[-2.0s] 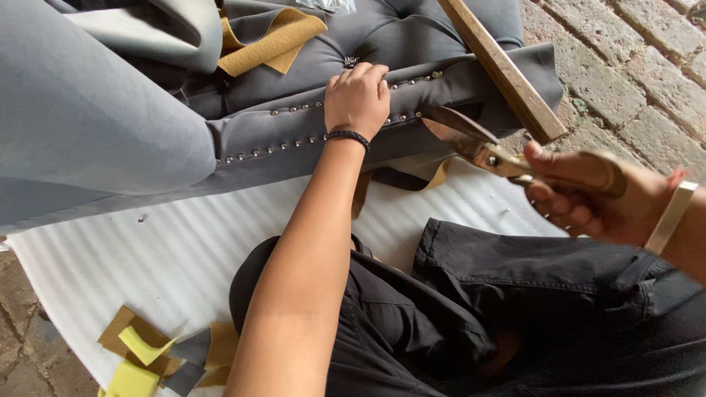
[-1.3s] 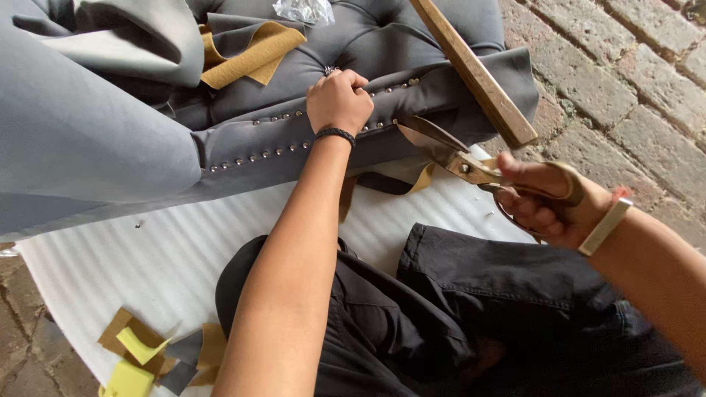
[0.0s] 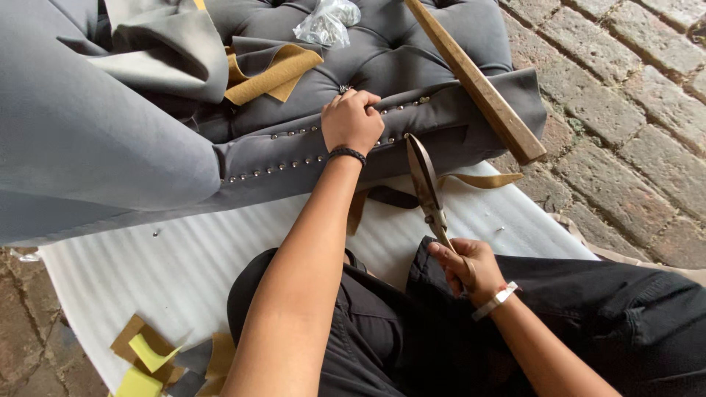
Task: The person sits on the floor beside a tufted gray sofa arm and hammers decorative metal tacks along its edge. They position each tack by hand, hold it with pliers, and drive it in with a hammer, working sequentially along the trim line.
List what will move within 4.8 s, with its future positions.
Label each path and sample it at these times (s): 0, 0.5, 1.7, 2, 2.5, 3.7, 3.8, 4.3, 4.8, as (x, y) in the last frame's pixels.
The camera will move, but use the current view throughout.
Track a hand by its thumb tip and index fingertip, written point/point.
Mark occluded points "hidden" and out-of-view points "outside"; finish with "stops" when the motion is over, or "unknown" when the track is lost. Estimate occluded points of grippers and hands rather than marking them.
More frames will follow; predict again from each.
large brass-handled scissors: (435, 215) (431, 218) (436, 219) (437, 225) (435, 223) (418, 231) (421, 232) (445, 219) (461, 180)
left hand: (369, 109)/(376, 103) (370, 111)/(377, 102) (397, 143)/(400, 132) (397, 143)/(401, 131) (396, 144)/(401, 132) (394, 131)/(394, 126) (380, 108)/(379, 106) (352, 100)/(355, 100) (361, 107)/(363, 110)
right hand: (433, 245)/(445, 267) (425, 250)/(434, 265) (466, 236)/(452, 267) (467, 243)/(455, 277) (464, 242)/(453, 276) (417, 258)/(425, 281) (423, 259)/(430, 282) (464, 232)/(474, 270) (489, 159)/(514, 203)

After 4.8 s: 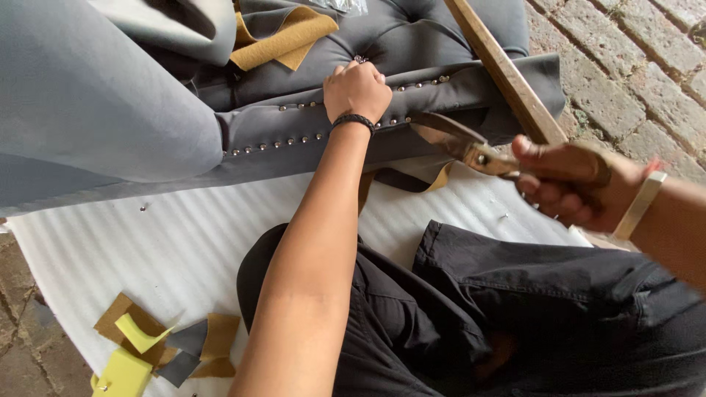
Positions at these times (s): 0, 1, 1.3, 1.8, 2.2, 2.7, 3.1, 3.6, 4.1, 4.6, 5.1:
large brass-handled scissors: (488, 160) (410, 203) (411, 199) (442, 191) (455, 159) outside outside stops
left hand: (376, 78)/(377, 81) (374, 76)/(372, 83) (372, 79)/(372, 82) (402, 119)/(400, 112) (349, 67)/(352, 60) (345, 57)/(340, 45) (421, 104)/(409, 95) (432, 112)/(426, 109) (437, 119)/(433, 111) (442, 121)/(438, 121) (441, 119)/(439, 110)
right hand: (517, 139)/(539, 185) (404, 229)/(408, 251) (396, 231)/(402, 245) (427, 225)/(424, 238) (439, 189)/(441, 212) (381, 8)/(397, 9) (450, 96)/(457, 70) (459, 118)/(459, 98) (468, 110)/(458, 104) (472, 119)/(457, 112) (474, 115)/(456, 108)

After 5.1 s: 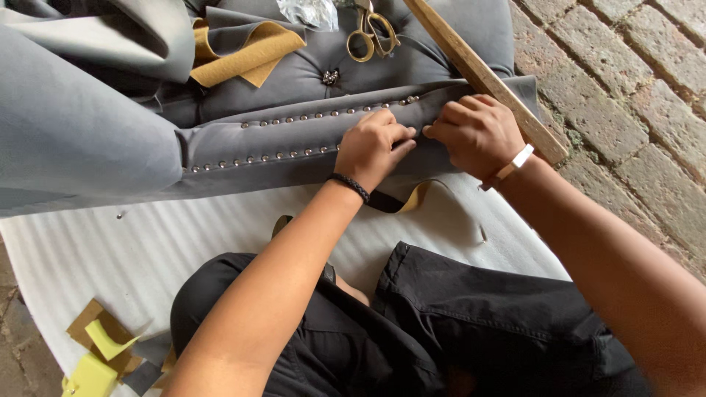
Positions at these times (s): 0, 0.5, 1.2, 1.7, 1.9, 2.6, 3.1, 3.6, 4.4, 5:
left hand: (411, 145)/(409, 135) (408, 149)/(414, 124) (415, 140)/(414, 136) (416, 144)/(413, 138) (416, 145)/(413, 140) (417, 143)/(413, 139) (424, 141)/(417, 131) (427, 141)/(421, 131) (417, 137)/(416, 129) (417, 139)/(415, 133)
right hand: (446, 141)/(426, 134) (444, 147)/(427, 138) (431, 119)/(426, 108) (431, 112)/(433, 107) (428, 130)/(427, 122) (433, 125)/(436, 125) (430, 129)/(441, 132) (427, 132)/(438, 132) (430, 129)/(428, 131) (436, 113)/(439, 111)

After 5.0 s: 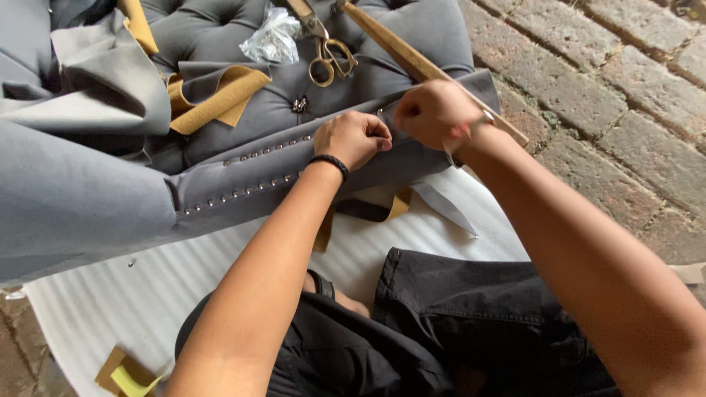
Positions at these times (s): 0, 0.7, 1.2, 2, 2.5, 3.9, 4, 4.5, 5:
wooden-handled hammer: (421, 68) (463, 229) (453, 252) (463, 243) (471, 246) (521, 200) (520, 251) (514, 206) (480, 264)
left hand: (388, 144)/(385, 139) (400, 142)/(394, 136) (402, 143)/(394, 133) (400, 145)/(392, 134) (400, 146)/(390, 132) (376, 155)/(372, 127) (377, 155)/(372, 126) (376, 154)/(371, 129) (372, 154)/(362, 136)
right hand: (399, 117)/(403, 114) (470, 304)/(467, 287) (461, 294)/(464, 294) (470, 287)/(474, 298) (474, 289)/(479, 293) (536, 244)/(550, 260) (533, 258)/(547, 276) (526, 280)/(515, 268) (481, 290)/(480, 301)

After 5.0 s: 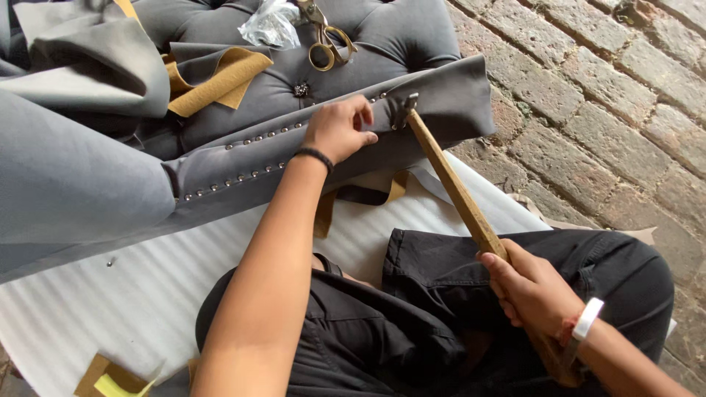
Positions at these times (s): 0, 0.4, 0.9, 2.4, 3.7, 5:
wooden-handled hammer: (482, 232) (444, 135) (429, 101) (434, 120) (433, 138) (454, 183)
left hand: (373, 140)/(364, 123) (342, 149)/(342, 139) (301, 91)/(299, 84) (365, 132)/(363, 122) (372, 130)/(370, 125) (374, 132)/(372, 127)
right hand: (483, 256)/(480, 268) (443, 184)/(442, 176) (420, 161)/(420, 150) (425, 170)/(426, 165) (430, 181)/(427, 174) (465, 217)/(451, 219)

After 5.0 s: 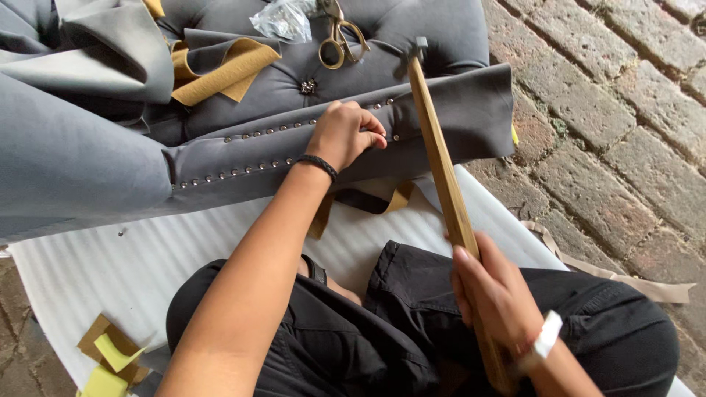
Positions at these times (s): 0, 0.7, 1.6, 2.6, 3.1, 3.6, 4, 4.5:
large brass-handled scissors: (336, 20) (336, 20) (336, 20) (336, 20) (336, 20) (336, 20) (336, 20) (322, 3)
wooden-handled hammer: (453, 210) (458, 246) (454, 247) (466, 234) (409, 270) (427, 266) (475, 160) (434, 62)
left hand: (381, 140)/(379, 134) (392, 143)/(384, 130) (390, 141)/(382, 129) (362, 144)/(363, 121) (358, 144)/(364, 120) (357, 143)/(367, 121) (362, 128)/(365, 119) (368, 129)/(369, 117)
right hand: (459, 250)/(446, 248) (459, 285)/(455, 284) (461, 285)/(462, 294) (465, 303)/(460, 295) (417, 314)/(397, 311) (431, 306)/(409, 304) (462, 202)/(487, 161) (334, 52)/(344, 31)

